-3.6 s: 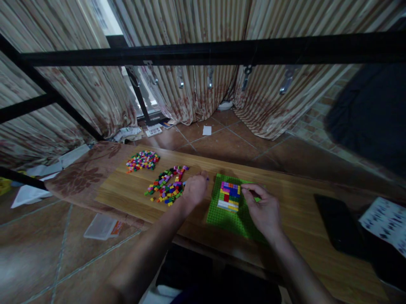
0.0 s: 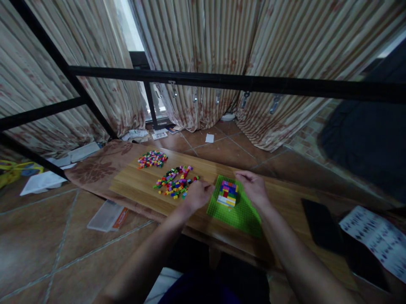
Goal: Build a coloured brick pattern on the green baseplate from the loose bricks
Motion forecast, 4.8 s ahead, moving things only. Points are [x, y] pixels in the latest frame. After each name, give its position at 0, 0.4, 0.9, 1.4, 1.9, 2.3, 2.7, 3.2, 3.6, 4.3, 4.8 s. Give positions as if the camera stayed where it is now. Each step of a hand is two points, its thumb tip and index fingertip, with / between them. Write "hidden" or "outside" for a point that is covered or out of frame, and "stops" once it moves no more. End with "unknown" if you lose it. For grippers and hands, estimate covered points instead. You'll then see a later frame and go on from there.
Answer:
small orange brick: hidden hidden hidden hidden hidden hidden hidden [180, 183] [213, 204] [245, 202] [235, 195]
left hand: [213, 188]/[211, 198] [182, 208]/[186, 208] [177, 206]/[181, 204] [171, 203]/[175, 200] [166, 201]/[170, 196] [158, 186]/[159, 181] [164, 181]/[167, 181] [178, 184]/[180, 181] [213, 208]/[214, 204] [216, 202]/[216, 196] [227, 205]/[232, 196]
right hand: [236, 175]/[233, 174] [205, 208]/[201, 205] [188, 194]/[186, 190] [187, 187]/[181, 186] [176, 186]/[173, 186] [179, 174]/[175, 171] [180, 176]/[178, 174] [183, 188]/[180, 183] [214, 207]/[213, 202] [247, 206]/[243, 202] [238, 198]/[234, 192]

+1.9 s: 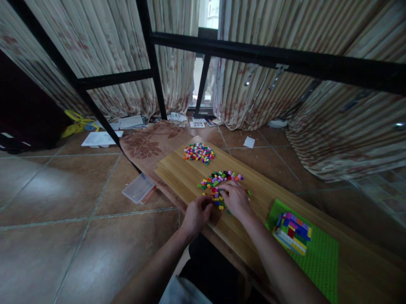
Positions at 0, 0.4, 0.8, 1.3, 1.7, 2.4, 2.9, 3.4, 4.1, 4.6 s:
small orange brick: hidden hidden hidden [240, 196] [283, 243] [330, 258] [309, 239] stops
left hand: [211, 205]/[215, 200] [205, 185]/[207, 179] [210, 181]/[211, 181] [237, 196]/[238, 192] [284, 248]/[282, 241] [281, 237]/[279, 227] [295, 248]/[305, 238] [293, 246]/[306, 236] [292, 248]/[307, 239] [276, 239]/[284, 219]
right hand: [223, 191]/[218, 189] [228, 178]/[224, 174] [228, 181]/[225, 177] [242, 204]/[238, 195] [284, 247]/[278, 237] [335, 266]/[321, 253] [315, 246]/[305, 232] [317, 240]/[306, 233] [308, 234]/[302, 233] [325, 247]/[309, 238]

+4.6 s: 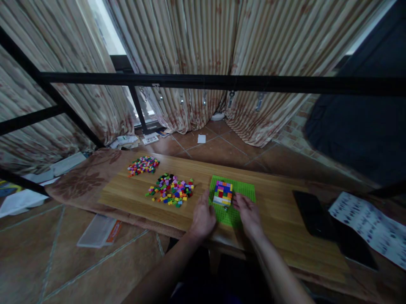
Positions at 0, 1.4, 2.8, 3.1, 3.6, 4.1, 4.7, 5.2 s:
small dark green brick: hidden hidden [202, 214] [215, 211] [222, 201] [226, 195] [218, 190] [217, 189]
left hand: [211, 207]/[213, 189] [177, 214]/[182, 210] [203, 216]/[205, 221] [214, 213]/[217, 215] [216, 206]/[218, 203] [212, 202]/[215, 200] [214, 191]/[218, 190] [217, 191]/[219, 188]
right hand: [237, 195]/[234, 194] [192, 197]/[191, 195] [206, 220]/[201, 216] [218, 215]/[213, 211] [225, 204]/[220, 202] [230, 197]/[226, 195] [223, 192]/[219, 189] [224, 193]/[220, 188]

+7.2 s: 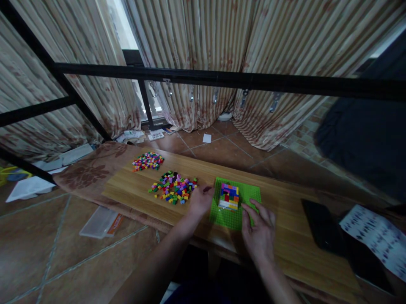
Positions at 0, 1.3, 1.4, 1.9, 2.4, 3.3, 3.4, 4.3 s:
small light blue brick: hidden hidden hidden hidden hidden [190, 186] [190, 184] [194, 203]
left hand: [213, 190]/[215, 193] [225, 191]/[225, 190] [225, 191]/[226, 189] [204, 200]/[207, 199] [185, 216]/[189, 211] [184, 215]/[189, 212] [184, 216]/[189, 212] [192, 203]/[197, 211]
right hand: [246, 213]/[242, 206] [234, 201]/[228, 194] [239, 201]/[232, 193] [240, 213]/[235, 207] [199, 203]/[195, 201] [197, 188]/[194, 188] [194, 185]/[192, 185] [195, 207]/[193, 202]

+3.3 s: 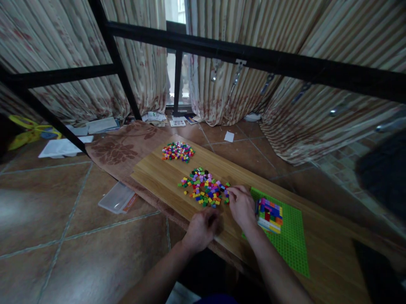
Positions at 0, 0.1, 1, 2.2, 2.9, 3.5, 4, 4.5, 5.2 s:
small light blue brick: [223, 188] [223, 187] [240, 215] [272, 209] hidden hidden [274, 212] [279, 211] [275, 212]
left hand: [216, 221]/[222, 218] [216, 222]/[222, 219] [240, 216]/[239, 224] [255, 222]/[252, 219] [264, 208]/[263, 207] [268, 207]/[263, 203] stops
right hand: [231, 193]/[226, 191] [227, 189]/[224, 188] [239, 219]/[236, 212] [274, 212]/[269, 213] [279, 215]/[274, 216] [275, 213]/[271, 214] [278, 214]/[271, 212] [282, 211]/[274, 208] [276, 211]/[271, 211]

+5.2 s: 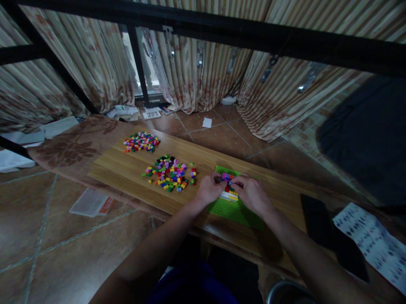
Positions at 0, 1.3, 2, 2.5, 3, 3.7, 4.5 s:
small black brick: hidden hidden hidden [233, 211] [236, 202] [236, 203] hidden
left hand: [225, 183]/[224, 179] [228, 180]/[224, 179] [216, 197]/[217, 192] [234, 211]/[232, 202] [235, 206]/[241, 202] [232, 208]/[238, 202] [235, 190]/[235, 189]
right hand: [233, 183]/[230, 185] [234, 181]/[237, 176] [237, 206]/[235, 197] [232, 215]/[230, 210] [239, 208]/[235, 200] [240, 207]/[231, 205] [247, 204]/[240, 201]

